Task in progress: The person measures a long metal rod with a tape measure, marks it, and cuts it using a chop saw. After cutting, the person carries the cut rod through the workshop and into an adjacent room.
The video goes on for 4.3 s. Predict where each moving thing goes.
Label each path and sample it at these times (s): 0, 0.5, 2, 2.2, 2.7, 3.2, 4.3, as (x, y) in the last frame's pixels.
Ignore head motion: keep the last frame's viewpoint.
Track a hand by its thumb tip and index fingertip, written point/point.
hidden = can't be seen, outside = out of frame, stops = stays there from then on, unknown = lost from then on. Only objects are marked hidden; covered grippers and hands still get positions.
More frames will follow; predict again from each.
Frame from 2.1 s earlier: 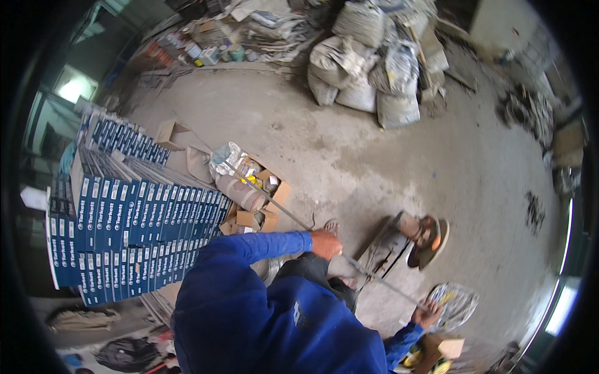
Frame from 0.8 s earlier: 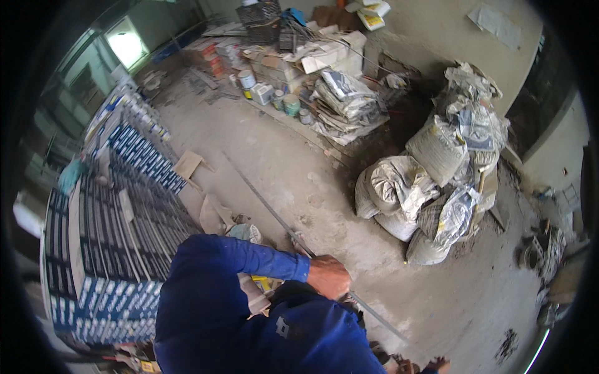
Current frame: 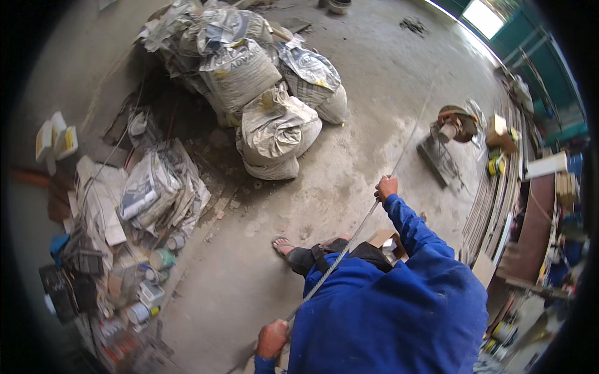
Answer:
long metal rod: (337, 263) (272, 279) (207, 355) (204, 364) (200, 368) (206, 371) (211, 366)
left hand: (288, 325)/(286, 328) (221, 334)/(222, 338) (176, 372)/(176, 372) outside (175, 373)/outside (175, 373)/(175, 373) outside
right hand: (381, 176)/(381, 180) (319, 205)/(323, 207) (224, 342)/(232, 341) (220, 352)/(228, 352) (212, 361)/(219, 361) (221, 362)/(228, 362) (236, 350)/(242, 351)

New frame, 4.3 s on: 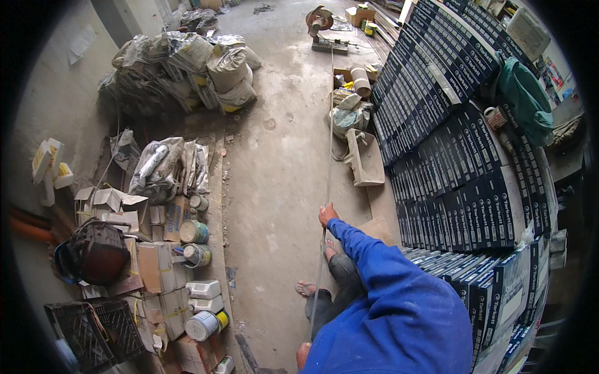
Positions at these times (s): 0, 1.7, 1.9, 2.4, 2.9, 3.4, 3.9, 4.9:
long metal rod: (320, 266) (311, 168) (319, 165) (325, 158) (311, 137) (304, 113) (303, 102) (313, 76)
left hand: (308, 341)/(310, 344) (302, 230)/(303, 235) (304, 235)/(304, 240) (315, 214)/(315, 218) (311, 139)/(312, 143) (304, 115)/(304, 119) (303, 102)/(303, 106) (312, 76)/(313, 79)
right hand: (321, 208)/(328, 209) (312, 136)/(315, 141) (316, 136)/(318, 139) (321, 128)/(324, 130) (325, 101)/(327, 104) (378, 116)/(382, 122) (350, 82)/(354, 89) (332, 45)/(335, 48)

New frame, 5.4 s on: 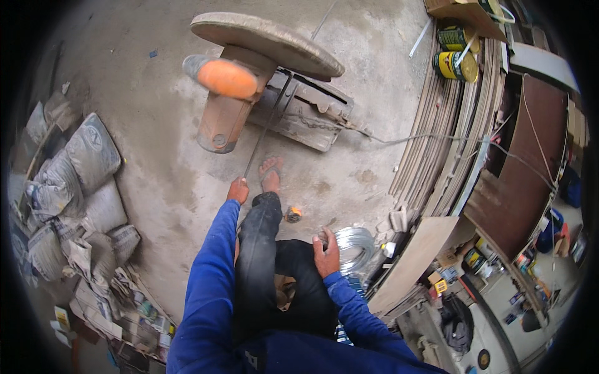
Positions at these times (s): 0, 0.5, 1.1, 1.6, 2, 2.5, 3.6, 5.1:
long metal rod: (256, 148) (280, 122) (290, 98) (289, 104) (284, 103) (285, 92) (289, 94) (299, 87)
left hand: (243, 177)/(243, 180) (266, 158)/(264, 160) (280, 132)/(276, 133) (277, 138)/(266, 138) (256, 182)/(248, 185) (258, 167)/(252, 172) (261, 171)/(253, 175) (262, 171)/(260, 177)
right hand: (315, 238)/(323, 228) (338, 190)/(341, 174) (324, 107)/(321, 100) (320, 165)/(311, 152) (332, 181)/(321, 171) (327, 179)/(321, 168) (307, 176)/(298, 167) (324, 36)/(324, 33)

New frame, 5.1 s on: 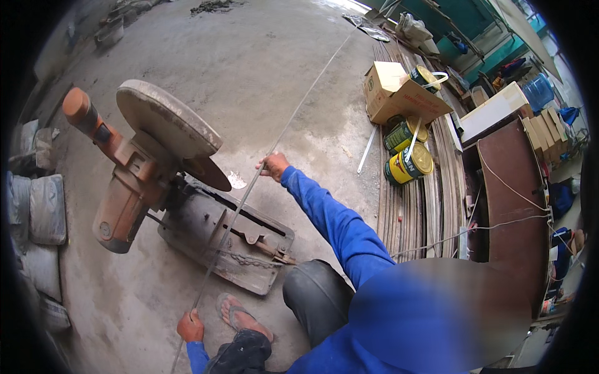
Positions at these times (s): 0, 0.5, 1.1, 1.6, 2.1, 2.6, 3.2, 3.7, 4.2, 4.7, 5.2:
long metal rod: (234, 217) (226, 210) (227, 219) (226, 223) (223, 222) (220, 221) (215, 219) (215, 221) (215, 227) (216, 226) (219, 223)
left hand: (193, 309)/(192, 317) (185, 311)/(183, 316) (196, 297)/(193, 305) (202, 280)/(199, 288) (202, 275)/(197, 283) (199, 272)/(196, 279) (197, 271)/(193, 278) (198, 271)/(194, 278) (203, 262)/(200, 273) (204, 263)/(202, 272) (200, 272)/(197, 276)
right hand: (262, 160)/(263, 156) (251, 152)/(251, 147) (264, 150)/(265, 145) (276, 215)/(276, 208) (281, 230)/(279, 221) stops

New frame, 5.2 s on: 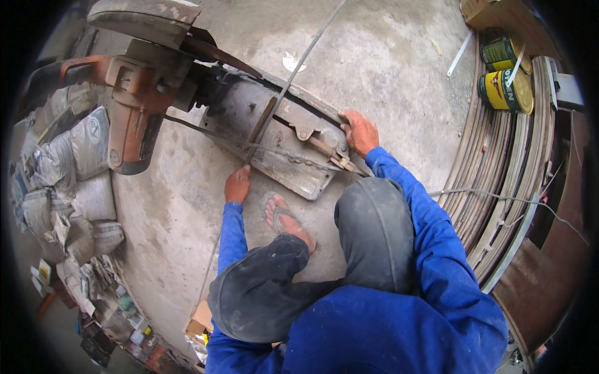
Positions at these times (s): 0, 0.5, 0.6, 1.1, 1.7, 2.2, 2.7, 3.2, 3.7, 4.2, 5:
long metal rod: (273, 111) (269, 116) (269, 115) (266, 119) (264, 112) (254, 126) (252, 133) (241, 174) (234, 185) (238, 185) (240, 187)
orange chop saw: (194, 89) (194, 89) (194, 89) (194, 89) (194, 89) (198, 95) (230, 94) (266, 101) (272, 99) (292, 104) (298, 104)
right hand: (344, 126)/(341, 116) (345, 127)/(342, 114) (346, 126)/(343, 114) (346, 126)/(345, 114) outside (78, 130)/(77, 95) (104, 154)/(90, 138) (214, 166)/(224, 117) (255, 167)/(267, 130) (281, 165)/(291, 133) (283, 169)/(288, 138)

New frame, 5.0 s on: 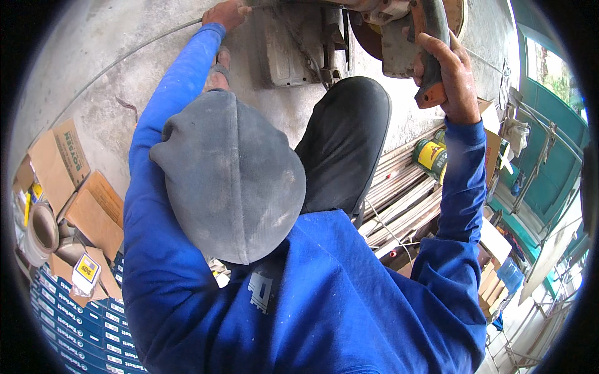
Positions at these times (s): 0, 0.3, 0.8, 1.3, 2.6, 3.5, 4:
long metal rod: (262, 7) (262, 6) (263, 6) (260, 5) (184, 31) outside outside
orange chop saw: (360, 23) (360, 22) (362, 23) (363, 19) (363, 22) (338, 6) outside
left hand: (246, 8)/(234, 12) (247, 9)/(237, 13) (247, 9)/(238, 13) (246, 10)/(239, 10) (250, 11)/(240, 13) (207, 31)/(201, 24) unknown
right hand: (427, 41)/(417, 34) (427, 40)/(417, 34) (424, 40)/(417, 35) (417, 46)/(414, 41) (418, 52)/(416, 48) (399, 51)/(406, 30) (391, 47)/(400, 25)

